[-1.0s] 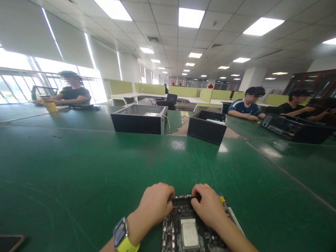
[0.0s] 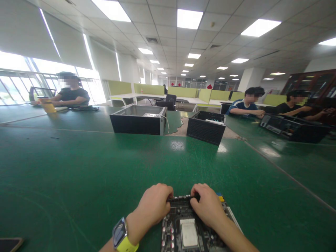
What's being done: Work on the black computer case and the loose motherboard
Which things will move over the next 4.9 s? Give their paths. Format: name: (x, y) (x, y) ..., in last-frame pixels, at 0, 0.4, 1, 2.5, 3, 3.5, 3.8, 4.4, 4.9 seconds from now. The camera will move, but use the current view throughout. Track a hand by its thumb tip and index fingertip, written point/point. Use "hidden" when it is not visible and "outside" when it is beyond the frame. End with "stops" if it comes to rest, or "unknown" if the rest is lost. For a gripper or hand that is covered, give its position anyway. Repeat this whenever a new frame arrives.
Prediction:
loose motherboard: (197, 228) (197, 226) (179, 206) (85, 168) stops
black computer case with teal fan: (206, 127) (206, 127) (206, 127) (205, 126) (205, 127) (214, 140) (214, 167) (226, 189) (210, 198)
left hand: (164, 202)/(170, 202) (210, 238)/(210, 232) (196, 240)/(197, 228) unknown
right hand: (197, 199)/(195, 199) (200, 184)/(198, 184) (206, 171)/(207, 178) (209, 130)/(212, 126) (209, 128)/(215, 125) (217, 140)/(221, 138) (222, 172)/(226, 171) (210, 160)/(213, 163) (216, 186)/(210, 178)

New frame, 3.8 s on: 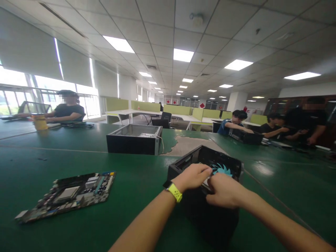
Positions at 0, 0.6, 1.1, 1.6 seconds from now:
black computer case with teal fan: (206, 190) (216, 213) (203, 226) (203, 226)
left hand: (212, 172)/(213, 177) (200, 224)/(199, 223) (195, 210)/(189, 208) (188, 214)/(194, 207)
right hand: (212, 195)/(216, 194) (201, 184)/(205, 186) (209, 210)/(203, 202) (214, 213)/(207, 206)

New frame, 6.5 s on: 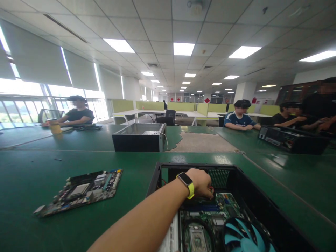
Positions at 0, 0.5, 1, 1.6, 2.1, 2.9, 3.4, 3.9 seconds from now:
loose motherboard: (86, 191) (86, 191) (86, 191) (86, 191) (85, 190) (105, 192) (159, 216) (186, 230)
black computer case with teal fan: (213, 217) (219, 199) (205, 186) (205, 174) (207, 163) (206, 149) stops
left hand: (215, 200)/(205, 191) outside/(194, 211) outside/(220, 212) (202, 204)/(203, 180) (116, 185)/(110, 174) (125, 192)/(120, 180) (170, 229)/(173, 212) unknown

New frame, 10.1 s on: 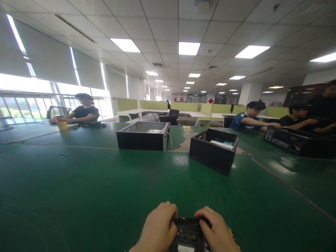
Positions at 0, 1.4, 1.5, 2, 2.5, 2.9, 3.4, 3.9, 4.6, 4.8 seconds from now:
loose motherboard: (189, 238) (189, 238) (189, 238) (189, 238) (189, 238) (189, 238) (183, 229) (179, 223) (118, 179) (117, 178)
left hand: (170, 225)/(175, 222) (161, 216)/(167, 216) (162, 218)/(168, 218) (164, 219)/(169, 220) (162, 221)/(168, 220) (171, 222)/(176, 218) unknown
right hand: (202, 221)/(195, 222) (205, 217)/(200, 219) (205, 217)/(200, 219) (203, 216)/(197, 221) (205, 225)/(198, 224) (206, 226)/(198, 223) (204, 220)/(197, 208) (208, 204)/(204, 195) (213, 149)/(218, 147) (215, 149)/(219, 146)

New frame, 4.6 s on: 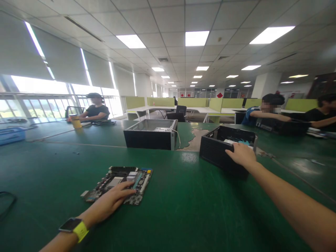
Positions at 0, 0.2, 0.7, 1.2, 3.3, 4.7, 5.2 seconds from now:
black computer case with teal fan: (228, 150) (227, 149) (232, 165) (254, 211) (217, 243) (217, 243) hidden
left hand: (126, 197)/(136, 191) (131, 191)/(137, 187) (201, 180)/(205, 170) (239, 210)/(229, 215) (208, 228)/(210, 222) outside/(219, 242) unknown
right hand: (227, 149)/(233, 147) (229, 149)/(234, 146) (243, 166)/(246, 166) (272, 221)/(292, 250) (243, 236)/(233, 222) outside/(225, 240) unknown

